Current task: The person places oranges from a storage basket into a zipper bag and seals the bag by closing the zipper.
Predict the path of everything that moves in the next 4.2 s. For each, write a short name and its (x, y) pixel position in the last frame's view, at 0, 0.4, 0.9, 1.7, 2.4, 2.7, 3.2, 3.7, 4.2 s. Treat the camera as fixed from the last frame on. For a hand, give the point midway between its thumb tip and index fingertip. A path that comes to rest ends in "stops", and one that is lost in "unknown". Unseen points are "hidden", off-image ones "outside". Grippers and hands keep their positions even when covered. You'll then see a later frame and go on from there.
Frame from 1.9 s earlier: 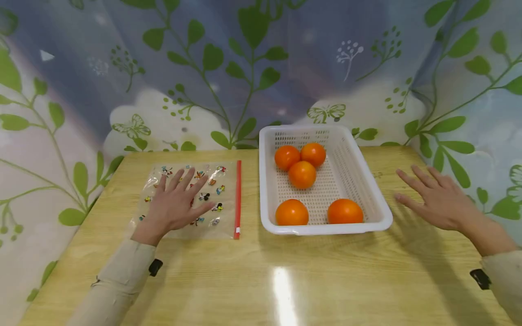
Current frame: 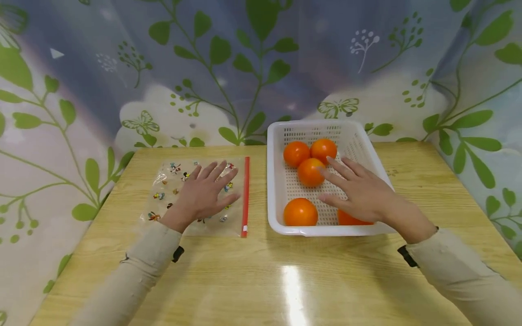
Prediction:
clear printed zipper bag with red seal: (198, 197) (198, 197) (198, 197) (198, 197) (198, 197) (194, 197) (195, 196) (191, 189) (197, 175)
left hand: (239, 182) (243, 187) (249, 188) (249, 191) (248, 189) (247, 192) (244, 194) (236, 174) (214, 147)

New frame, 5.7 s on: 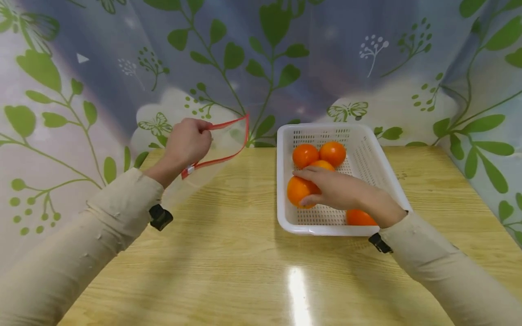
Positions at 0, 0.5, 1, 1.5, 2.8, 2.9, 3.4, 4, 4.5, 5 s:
clear printed zipper bag with red seal: (202, 166) (212, 170) (219, 175) (222, 179) (228, 180) (229, 179) (229, 176) (233, 173) stops
orange: (303, 191) (300, 169) (269, 135) (264, 143) (271, 154) (263, 161) (208, 197) (212, 194) stops
left hand: (214, 130) (225, 135) (233, 143) (232, 146) (238, 136) (239, 135) (237, 133) (239, 130) stops
right hand: (296, 187) (293, 166) (268, 133) (261, 139) (266, 151) (268, 148) (288, 148) (334, 174) (346, 195) (348, 205)

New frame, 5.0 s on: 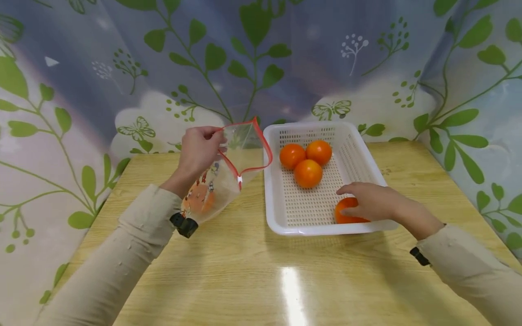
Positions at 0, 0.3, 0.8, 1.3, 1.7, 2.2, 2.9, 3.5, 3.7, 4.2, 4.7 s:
orange: (352, 212) (349, 212) (349, 212) (348, 212) (348, 212) (343, 200) (297, 151) (266, 150) (265, 153) (261, 156) (260, 157)
right hand: (335, 203) (333, 208) (334, 209) (334, 210) (335, 209) (330, 192) (293, 146) (263, 143) (262, 145) (257, 150) (257, 149)

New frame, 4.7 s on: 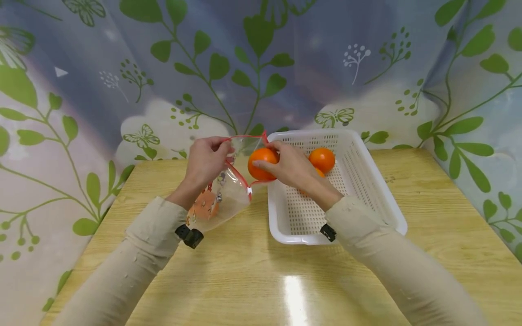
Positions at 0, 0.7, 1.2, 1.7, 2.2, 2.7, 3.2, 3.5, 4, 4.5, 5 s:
orange: (263, 164) (263, 165) (230, 198) stops
right hand: (260, 156) (260, 155) (263, 156) (296, 156) (304, 168) (299, 180) stops

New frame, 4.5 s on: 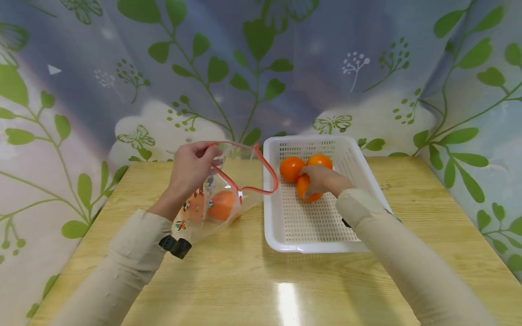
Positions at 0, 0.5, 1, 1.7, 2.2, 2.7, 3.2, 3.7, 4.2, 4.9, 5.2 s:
orange: (308, 187) (308, 188) (310, 187) (282, 159) (264, 165) (262, 168) (263, 170) (259, 172) (251, 188) stops
right hand: (300, 184) (297, 186) (300, 183) (278, 158) (259, 165) (256, 163) (257, 166) (259, 163) (276, 159) (305, 154) (307, 159)

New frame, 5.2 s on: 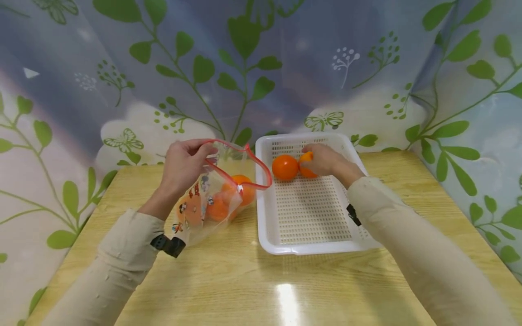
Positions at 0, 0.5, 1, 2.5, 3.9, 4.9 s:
orange: (238, 191) (238, 191) (239, 192) (240, 192) (240, 197) (243, 201)
orange: (311, 165) (309, 164) (311, 163) (313, 162) (243, 169) (233, 170)
right hand: (300, 158) (300, 162) (302, 160) (307, 157) (243, 169) (233, 169)

